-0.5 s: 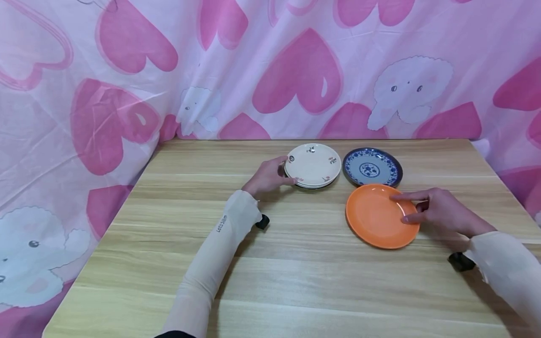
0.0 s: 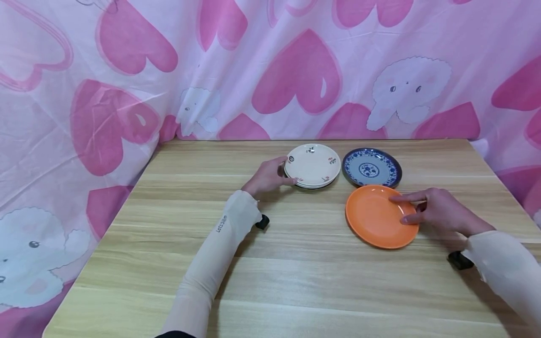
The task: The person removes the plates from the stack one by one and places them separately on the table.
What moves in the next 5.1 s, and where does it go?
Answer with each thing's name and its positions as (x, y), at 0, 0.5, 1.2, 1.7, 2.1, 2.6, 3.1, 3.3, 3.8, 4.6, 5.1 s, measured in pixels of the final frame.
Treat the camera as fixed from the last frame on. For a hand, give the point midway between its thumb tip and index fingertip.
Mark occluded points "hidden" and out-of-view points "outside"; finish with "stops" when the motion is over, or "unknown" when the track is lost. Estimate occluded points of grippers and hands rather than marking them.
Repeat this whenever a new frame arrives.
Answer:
right hand: (397, 212) (400, 214) (398, 214) (396, 203) (375, 179) (343, 163) (334, 158) (334, 159) (332, 163) (335, 163) (339, 159)

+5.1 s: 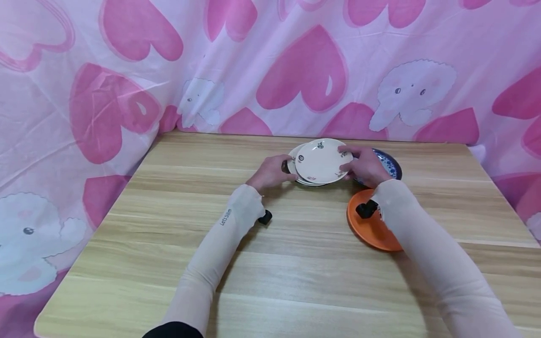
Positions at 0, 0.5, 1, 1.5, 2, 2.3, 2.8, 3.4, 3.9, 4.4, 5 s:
cream plate with small printed motifs: (324, 161) (325, 159) (325, 162) (326, 166) (324, 169) (322, 172) (322, 180) (321, 188) (318, 196) (316, 201) (313, 210)
right hand: (342, 158) (343, 155) (343, 155) (343, 155) (339, 157) (336, 159) (336, 166) (333, 173) (330, 179) (327, 184) (320, 192)

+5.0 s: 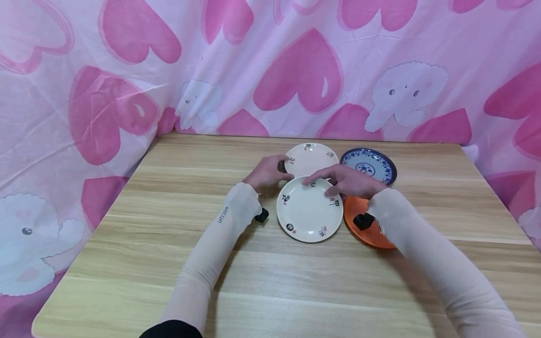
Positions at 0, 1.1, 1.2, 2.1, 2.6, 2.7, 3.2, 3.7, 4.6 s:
right hand: (316, 191) (314, 197) (314, 198) (317, 207) (319, 206) (319, 207) (323, 191) (328, 169) unknown

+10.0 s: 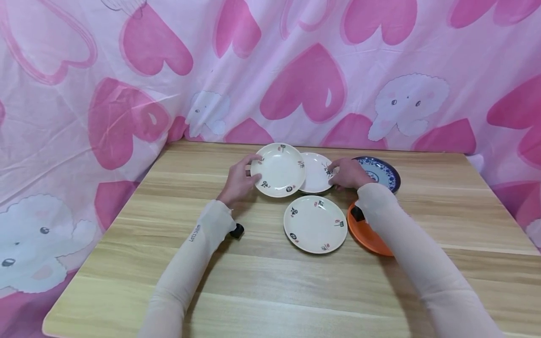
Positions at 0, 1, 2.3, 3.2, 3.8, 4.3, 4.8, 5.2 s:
cream plate with small printed motifs: (278, 170) (266, 174) (255, 197) (253, 205) (253, 209) (251, 212) stops
left hand: (262, 167) (249, 170) (241, 188) (241, 193) (241, 197) (240, 199) stops

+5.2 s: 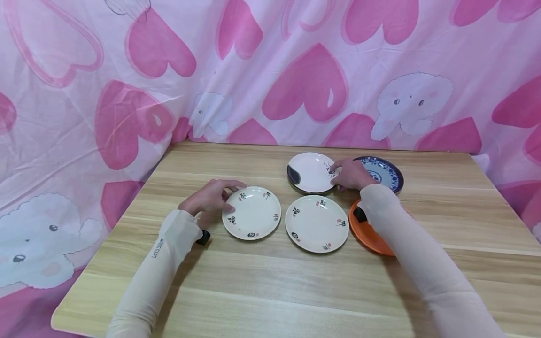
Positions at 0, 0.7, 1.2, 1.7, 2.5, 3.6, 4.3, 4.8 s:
left hand: (239, 200) (239, 201) (239, 201) (239, 202) (243, 195) (260, 176) (271, 164) (279, 163)

